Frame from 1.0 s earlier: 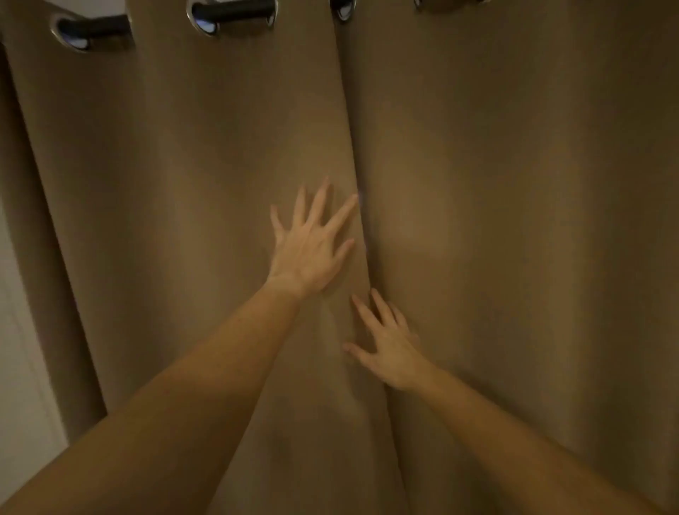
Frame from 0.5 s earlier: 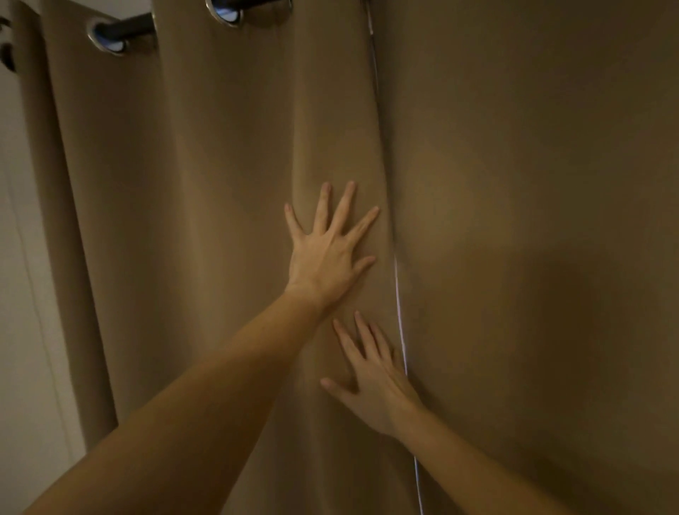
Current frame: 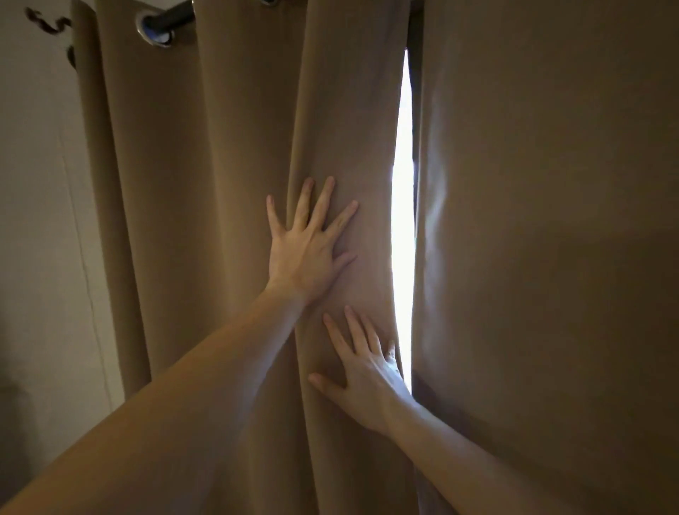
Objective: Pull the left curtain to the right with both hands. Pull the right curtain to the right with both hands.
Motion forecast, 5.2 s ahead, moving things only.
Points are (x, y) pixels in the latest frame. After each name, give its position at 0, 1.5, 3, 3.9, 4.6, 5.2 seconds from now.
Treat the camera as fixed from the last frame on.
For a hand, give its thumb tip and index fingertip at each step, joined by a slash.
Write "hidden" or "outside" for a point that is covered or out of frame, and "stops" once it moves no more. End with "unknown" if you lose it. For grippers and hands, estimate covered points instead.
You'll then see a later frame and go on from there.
brown grommet curtain panel: (260, 255) (128, 252) (116, 273) (139, 277) hidden hidden
brown grommet curtain panel: (552, 255) (552, 255) (552, 255) (552, 255) (552, 255) outside
left hand: (358, 248)/(353, 195) (151, 241)/(146, 205) (153, 251)/(148, 218) (286, 254)/(281, 212) (431, 221)/(429, 167) (515, 226)/(508, 159)
right hand: (313, 373)/(331, 311) (112, 328)/(126, 287) (123, 342)/(136, 301) (265, 381)/(275, 327) (372, 359)/(381, 305) (455, 366)/(473, 316)

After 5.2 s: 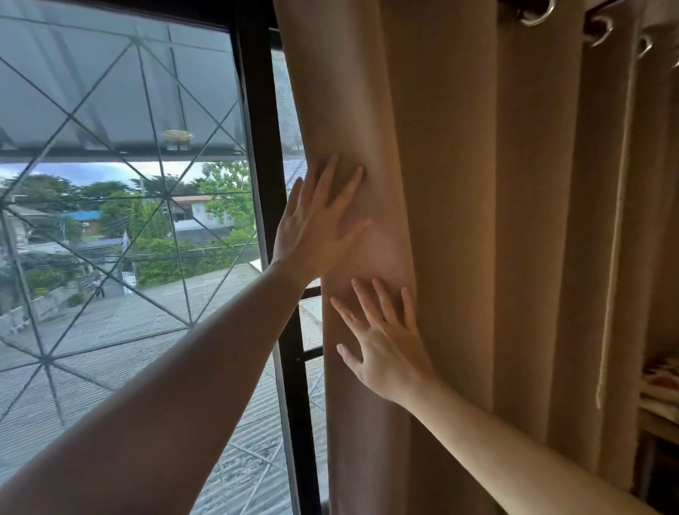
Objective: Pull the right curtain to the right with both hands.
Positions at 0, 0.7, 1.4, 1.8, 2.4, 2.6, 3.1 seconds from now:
brown grommet curtain panel: (467, 255) (585, 218) (572, 218) (578, 220) (630, 208) (645, 204) (654, 206)
left hand: (368, 216)/(355, 164) (465, 199)/(447, 157) (521, 197)/(505, 156) (547, 196)/(534, 158) (584, 191)/(569, 155) (595, 190)/(578, 155) (595, 188)/(577, 155)
right hand: (338, 342)/(339, 295) (440, 308)/(432, 275) (488, 282)/(484, 255) (514, 276)/(511, 251) (552, 265)/(547, 240) (562, 264)/(556, 240) (566, 262)/(559, 240)

